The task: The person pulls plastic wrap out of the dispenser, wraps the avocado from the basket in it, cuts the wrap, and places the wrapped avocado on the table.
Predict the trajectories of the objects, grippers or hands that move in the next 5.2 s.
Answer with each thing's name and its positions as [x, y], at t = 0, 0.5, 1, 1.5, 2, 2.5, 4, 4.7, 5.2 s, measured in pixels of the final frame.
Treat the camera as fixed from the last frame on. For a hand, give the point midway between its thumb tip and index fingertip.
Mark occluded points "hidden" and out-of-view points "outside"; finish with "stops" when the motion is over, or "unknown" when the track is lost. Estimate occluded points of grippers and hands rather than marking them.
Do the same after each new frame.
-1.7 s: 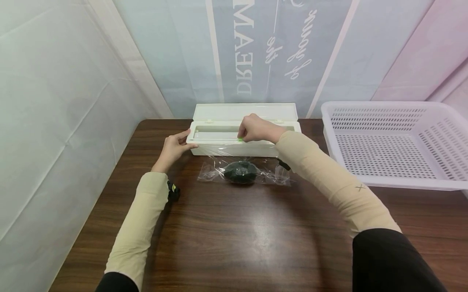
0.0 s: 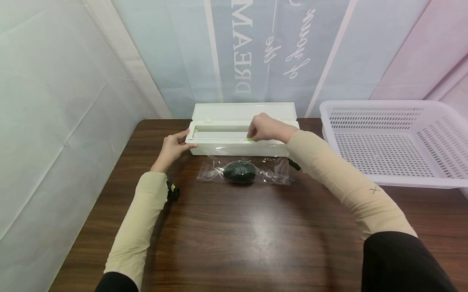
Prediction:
green slide cutter: [249, 139] [254, 139] [256, 139] [259, 139] [261, 139] [265, 139] [271, 139] [273, 139] [276, 139]
right hand: [254, 138] [258, 138] [261, 138] [264, 138] [266, 138] [269, 138] [276, 137] [278, 138] [281, 137]

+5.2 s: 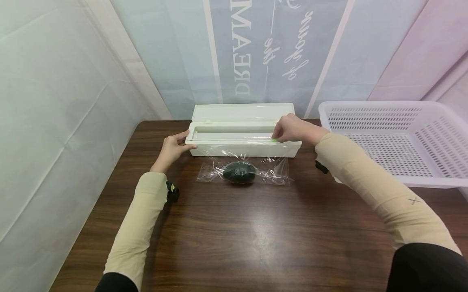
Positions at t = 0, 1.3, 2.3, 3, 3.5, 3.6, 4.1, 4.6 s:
green slide cutter: [275, 140] [284, 140] [287, 140] [289, 140] [294, 139] [295, 139] hidden hidden
right hand: [280, 138] [290, 139] [295, 139] [297, 139] [304, 137] [303, 136] [290, 141] [286, 144]

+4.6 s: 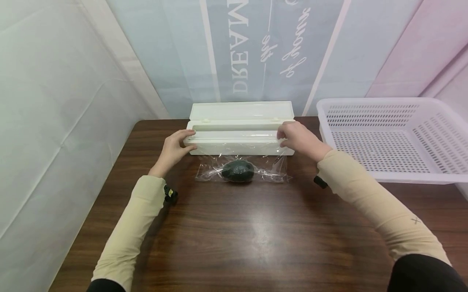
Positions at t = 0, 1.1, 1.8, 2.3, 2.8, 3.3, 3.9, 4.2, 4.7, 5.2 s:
sheet of clear plastic wrap: [241, 164] [242, 164] [241, 169] [242, 173] stops
left hand: [198, 140] [199, 149] [194, 155] [193, 168] [193, 174] [199, 171] [202, 172] [207, 168] [226, 173] [235, 172]
right hand: [285, 142] [290, 144] [292, 160] [293, 175] [291, 183] [290, 185] [289, 183] [282, 176] [259, 169] [251, 168]

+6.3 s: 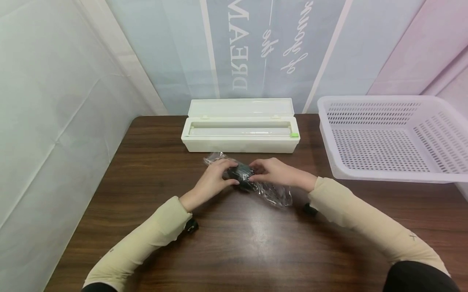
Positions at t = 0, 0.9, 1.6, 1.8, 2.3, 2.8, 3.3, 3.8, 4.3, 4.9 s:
dark green avocado: [241, 175] [249, 184] [251, 186] [250, 186] [253, 187] [252, 187] [253, 188] [253, 188] [253, 187] [253, 184]
sheet of clear plastic wrap: [246, 178] [254, 191] [255, 193] [254, 193] [255, 195] [255, 195] [255, 196] [255, 196] [255, 194] [254, 191]
left hand: [241, 175] [250, 180] [247, 178] [249, 179] [253, 180] [250, 175] [250, 171] [251, 169] [251, 166] [250, 164]
right hand: [253, 173] [261, 183] [262, 183] [261, 182] [266, 186] [264, 166] [260, 159] [260, 158] stops

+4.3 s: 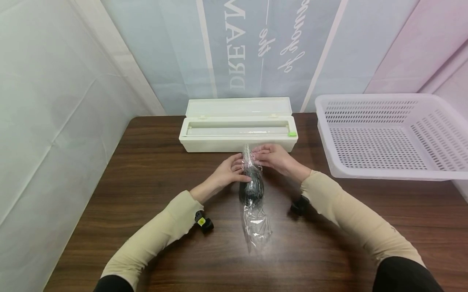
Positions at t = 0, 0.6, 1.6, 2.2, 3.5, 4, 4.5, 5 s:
sheet of clear plastic wrap: [254, 194] [253, 191] [253, 194] [249, 199] [260, 201] [265, 199] [265, 197] [257, 191]
left hand: [249, 166] [248, 164] [252, 167] [250, 172] [251, 179] [253, 177] [254, 182] [250, 180]
right hand: [258, 154] [257, 155] [255, 167] [256, 174] [259, 177] [259, 179] [256, 185] [256, 186]

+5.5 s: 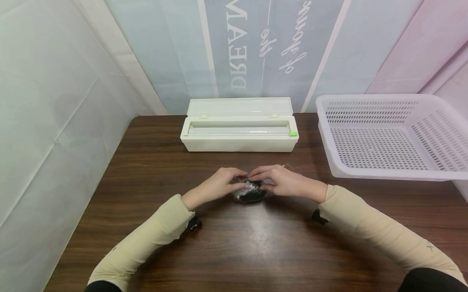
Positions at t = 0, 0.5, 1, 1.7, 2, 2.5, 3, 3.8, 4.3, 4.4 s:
left hand: [253, 183] [252, 184] [252, 190] [248, 189] [252, 185] [250, 175] [250, 170] [251, 168] [254, 174] [253, 175]
right hand: [258, 185] [258, 183] [262, 183] [259, 188] [259, 179] [263, 161] [259, 163] [260, 162] [256, 163] [256, 164]

